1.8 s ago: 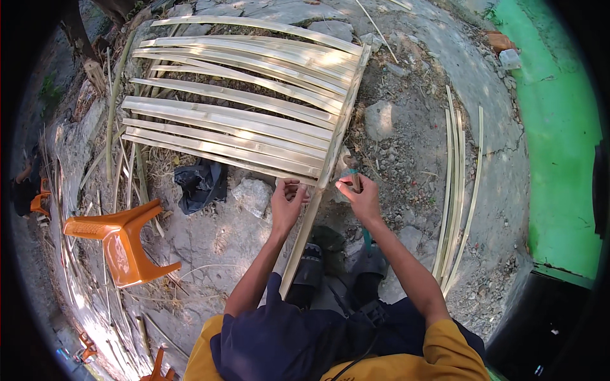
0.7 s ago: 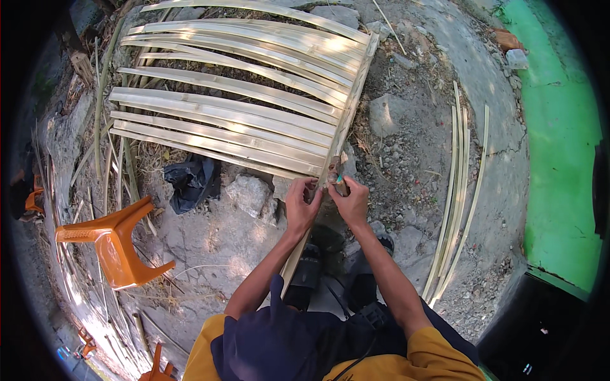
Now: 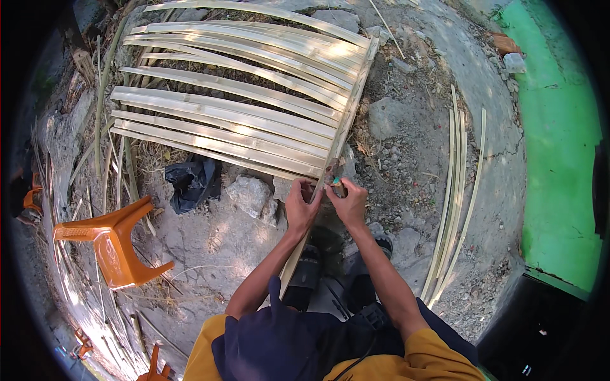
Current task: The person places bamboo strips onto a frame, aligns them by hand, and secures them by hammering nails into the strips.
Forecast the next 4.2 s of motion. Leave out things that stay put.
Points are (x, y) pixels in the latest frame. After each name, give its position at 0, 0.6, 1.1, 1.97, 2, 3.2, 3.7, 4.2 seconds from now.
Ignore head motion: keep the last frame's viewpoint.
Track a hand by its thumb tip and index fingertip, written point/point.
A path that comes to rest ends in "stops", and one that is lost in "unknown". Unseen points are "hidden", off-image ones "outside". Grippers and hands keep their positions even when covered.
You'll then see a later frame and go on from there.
hammer with teal handle: (340, 190) (342, 191) (339, 190) (337, 205) (337, 204) (343, 203) (349, 202) (335, 205)
left hand: (323, 188)/(310, 181) (323, 189)/(315, 180) (323, 186)/(322, 180) stops
right hand: (328, 184)/(338, 184) (330, 184)/(340, 184) (328, 185)/(337, 183) (334, 201)/(336, 196) (334, 200)/(336, 196) (339, 203)/(342, 194) (344, 203)/(348, 192) (336, 207)/(341, 195)

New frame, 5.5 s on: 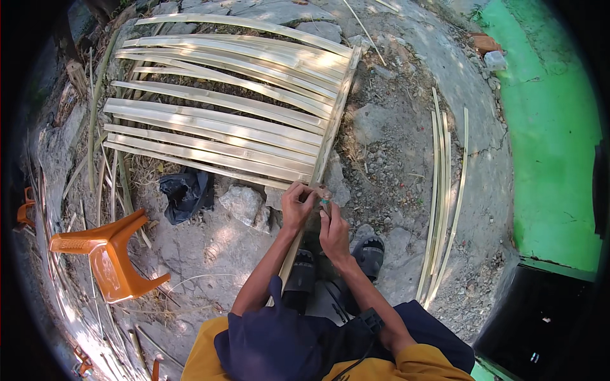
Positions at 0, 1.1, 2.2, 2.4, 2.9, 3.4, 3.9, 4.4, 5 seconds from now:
hammer with teal handle: (326, 209) (326, 210) (337, 199) (339, 195) (346, 181) (348, 175) (344, 179) (340, 176) (335, 193)
left hand: (314, 187)/(311, 188) (313, 188)/(310, 189) (317, 187)/(314, 186) (317, 185)/(315, 182) (319, 179)/(316, 176) (320, 189)/(308, 178) (318, 189)/(312, 177) (321, 181)/(318, 176) (322, 179)/(319, 176)
right hand: (324, 208)/(327, 199) (323, 210)/(327, 204) (317, 194)/(332, 189) (317, 190)/(333, 185) (325, 175)/(340, 172) (328, 174)/(342, 168) (323, 176)/(337, 169) (323, 177)/(336, 169) (333, 196)/(336, 187)

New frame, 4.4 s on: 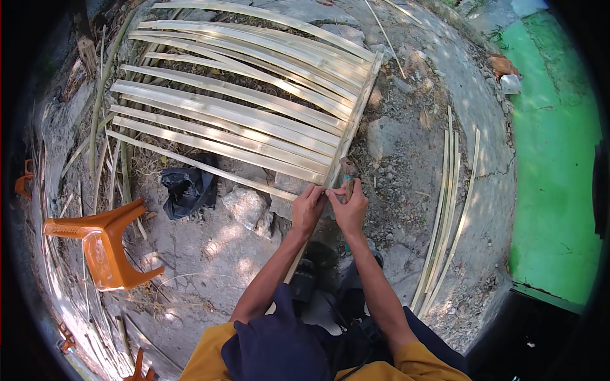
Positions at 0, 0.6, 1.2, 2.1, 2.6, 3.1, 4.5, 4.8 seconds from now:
hammer with teal handle: (348, 190) (341, 207) (339, 214) (341, 210) (340, 208) (364, 213) (349, 211) (343, 210)
right hand: (330, 189)/(345, 183) (340, 210)/(343, 201) (338, 212)/(342, 205) (336, 208)/(339, 204) (338, 206)/(342, 203) (360, 215)/(358, 203) (342, 214)/(343, 213) (340, 213)/(343, 209)

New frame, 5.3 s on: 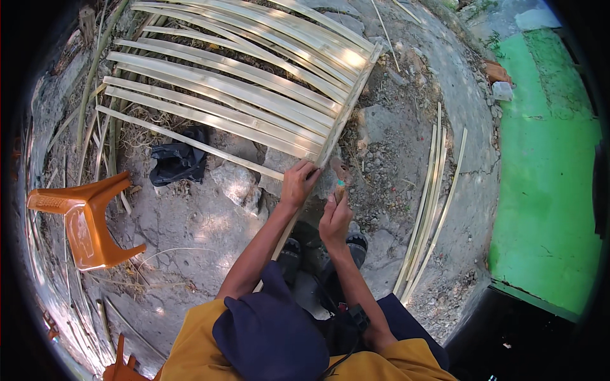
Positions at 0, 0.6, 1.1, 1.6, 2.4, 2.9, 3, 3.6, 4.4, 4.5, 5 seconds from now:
hammer with teal handle: (339, 193) (333, 195) (339, 191) (333, 191) (363, 197) (338, 187) (344, 182) (337, 169) stops
small metal nail: hidden hidden hidden hidden (299, 173) (317, 192) (317, 190) (318, 182) (318, 171) stops
left hand: (318, 170)/(315, 167) (318, 169)/(315, 167) (320, 170)/(316, 169) (321, 169)/(316, 169) (297, 175)/(299, 172) (317, 194)/(311, 182) (316, 192)/(309, 181) (313, 191)/(310, 189) (317, 171)/(316, 166) stops
right hand: (328, 193)/(331, 188) (327, 194)/(329, 191) (328, 193)/(329, 192) (326, 195)/(328, 194) (351, 193)/(353, 196) (320, 189)/(327, 185) (323, 181)/(330, 179) (324, 166)/(332, 168) stops

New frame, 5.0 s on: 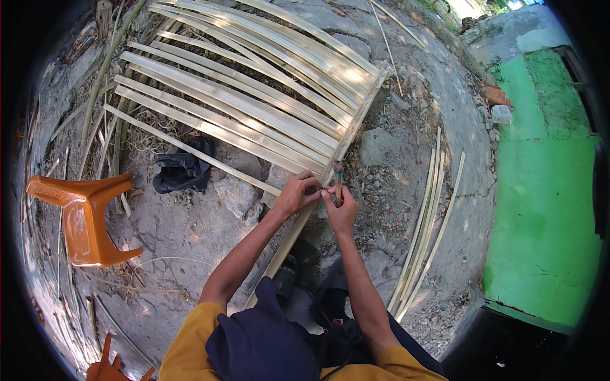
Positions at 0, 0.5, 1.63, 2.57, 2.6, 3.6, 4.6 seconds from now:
hammer with teal handle: (339, 189) (339, 206) (347, 198) (330, 208) (330, 208) (333, 213) (342, 204)
left hand: (321, 191)/(320, 184) (320, 190)/(319, 184) (320, 190)/(318, 182) (292, 229)/(285, 228) stops
right hand: (326, 189)/(333, 190) (336, 211)/(339, 199) (334, 195)/(343, 190) (328, 214)/(331, 205) (329, 214)/(332, 205) (331, 215)/(335, 205) (337, 205)/(338, 197)

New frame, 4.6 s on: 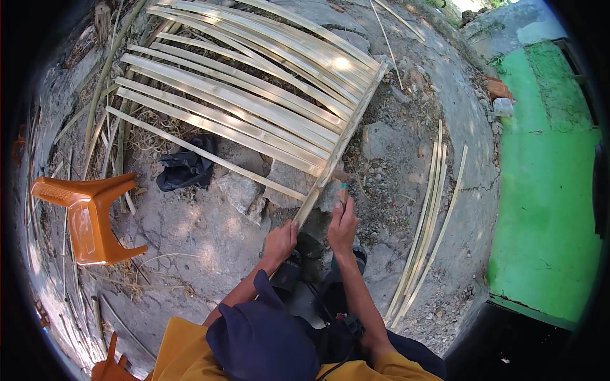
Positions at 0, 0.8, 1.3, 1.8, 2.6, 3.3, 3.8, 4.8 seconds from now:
hammer with teal handle: (343, 197) (344, 189) (349, 186) (349, 196) (347, 189) (348, 190) (346, 197) (344, 199)

